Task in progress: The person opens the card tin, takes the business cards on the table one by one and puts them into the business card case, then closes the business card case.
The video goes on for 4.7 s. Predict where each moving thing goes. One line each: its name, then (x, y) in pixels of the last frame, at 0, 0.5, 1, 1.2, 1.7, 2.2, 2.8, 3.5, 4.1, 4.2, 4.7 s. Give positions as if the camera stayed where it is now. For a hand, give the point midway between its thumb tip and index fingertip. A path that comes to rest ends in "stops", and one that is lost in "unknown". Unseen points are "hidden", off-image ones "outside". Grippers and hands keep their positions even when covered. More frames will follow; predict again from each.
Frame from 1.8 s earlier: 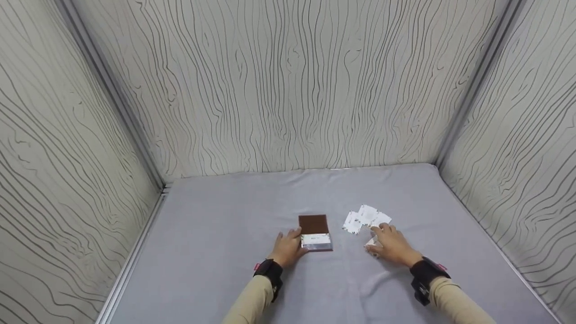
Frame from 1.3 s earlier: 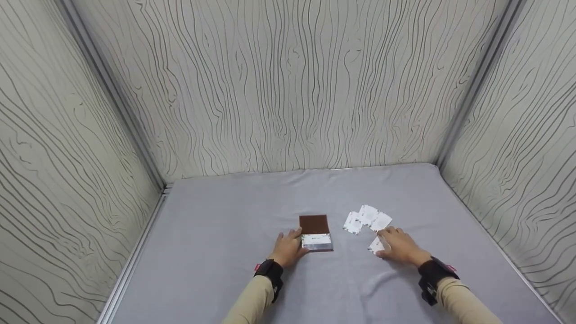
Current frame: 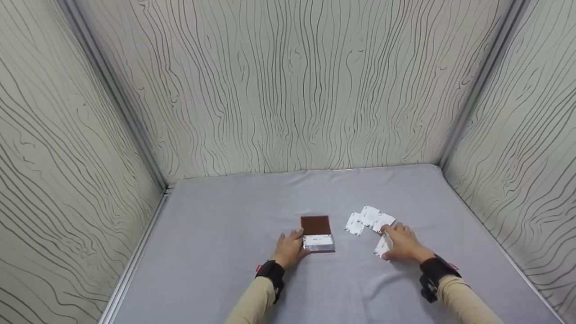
white business card: (383, 246) (384, 246) (385, 248) (384, 248) (376, 239) (354, 233) (331, 232) (318, 237) stops
right hand: (388, 253) (389, 248) (392, 241) (392, 240) (385, 234) (369, 232) (350, 234) (336, 240) (332, 239) (331, 241) (328, 248)

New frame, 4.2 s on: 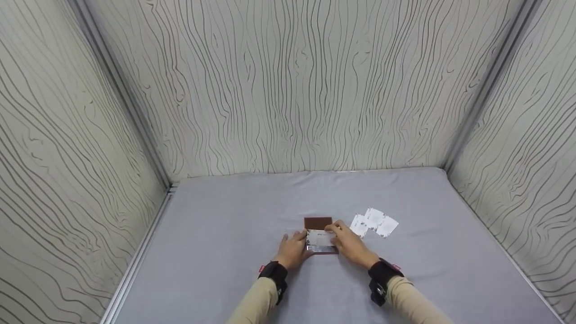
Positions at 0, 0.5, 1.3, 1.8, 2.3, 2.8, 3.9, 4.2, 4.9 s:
right hand: (334, 242) (331, 249) (330, 252) (330, 251) (348, 239) (378, 229) (393, 235) (394, 235) (404, 234)

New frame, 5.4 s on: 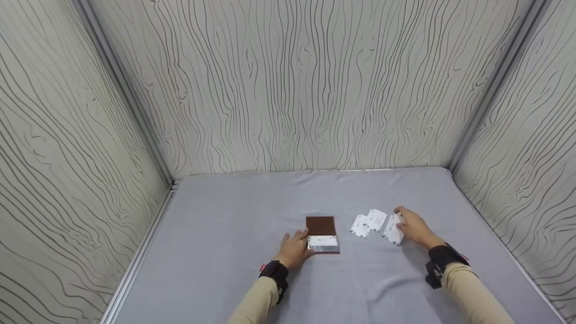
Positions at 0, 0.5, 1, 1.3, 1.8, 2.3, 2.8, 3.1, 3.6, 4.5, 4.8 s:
white business card: (394, 229) (386, 226) (369, 223) (362, 223) (344, 227) (329, 229) (322, 235) (321, 237) stops
right hand: (402, 227) (390, 221) (377, 222) (371, 223) (353, 226) (340, 230) (334, 237) (332, 238) (333, 241) (333, 246) (334, 247)

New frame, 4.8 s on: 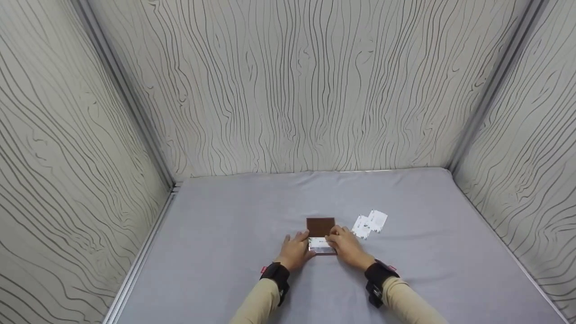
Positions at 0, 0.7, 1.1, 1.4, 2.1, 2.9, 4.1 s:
right hand: (335, 248) (349, 234) (367, 229) (379, 229) (381, 229) (382, 231) (381, 223)

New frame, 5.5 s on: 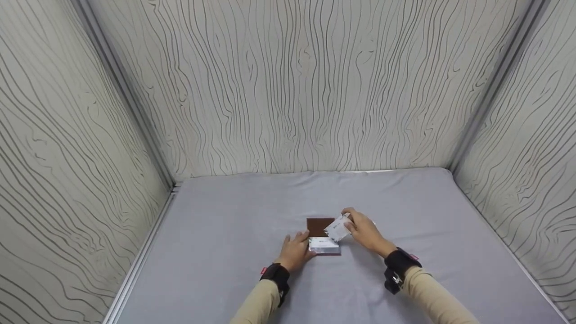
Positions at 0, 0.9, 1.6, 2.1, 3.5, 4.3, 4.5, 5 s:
white business card: (338, 228) (325, 234) (322, 237) (321, 240) stops
right hand: (350, 226) (339, 233) (336, 239) (335, 246) (338, 244) (365, 237) (368, 237) (371, 238)

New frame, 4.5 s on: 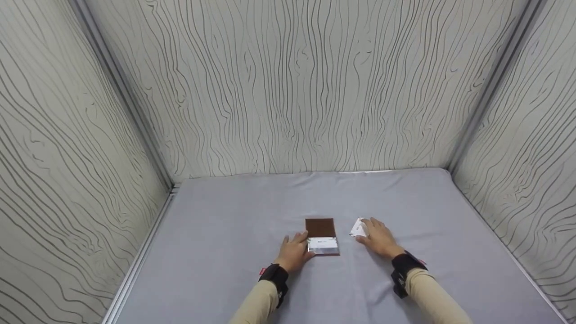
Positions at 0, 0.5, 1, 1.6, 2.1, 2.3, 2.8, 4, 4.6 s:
white business card: (358, 228) (360, 230) (362, 229) (362, 229) (359, 229) (357, 229) (353, 228) (324, 233) (320, 236)
right hand: (366, 237) (369, 238) (373, 236) (376, 233) (370, 228) (367, 226) (361, 223) (339, 233) (334, 238)

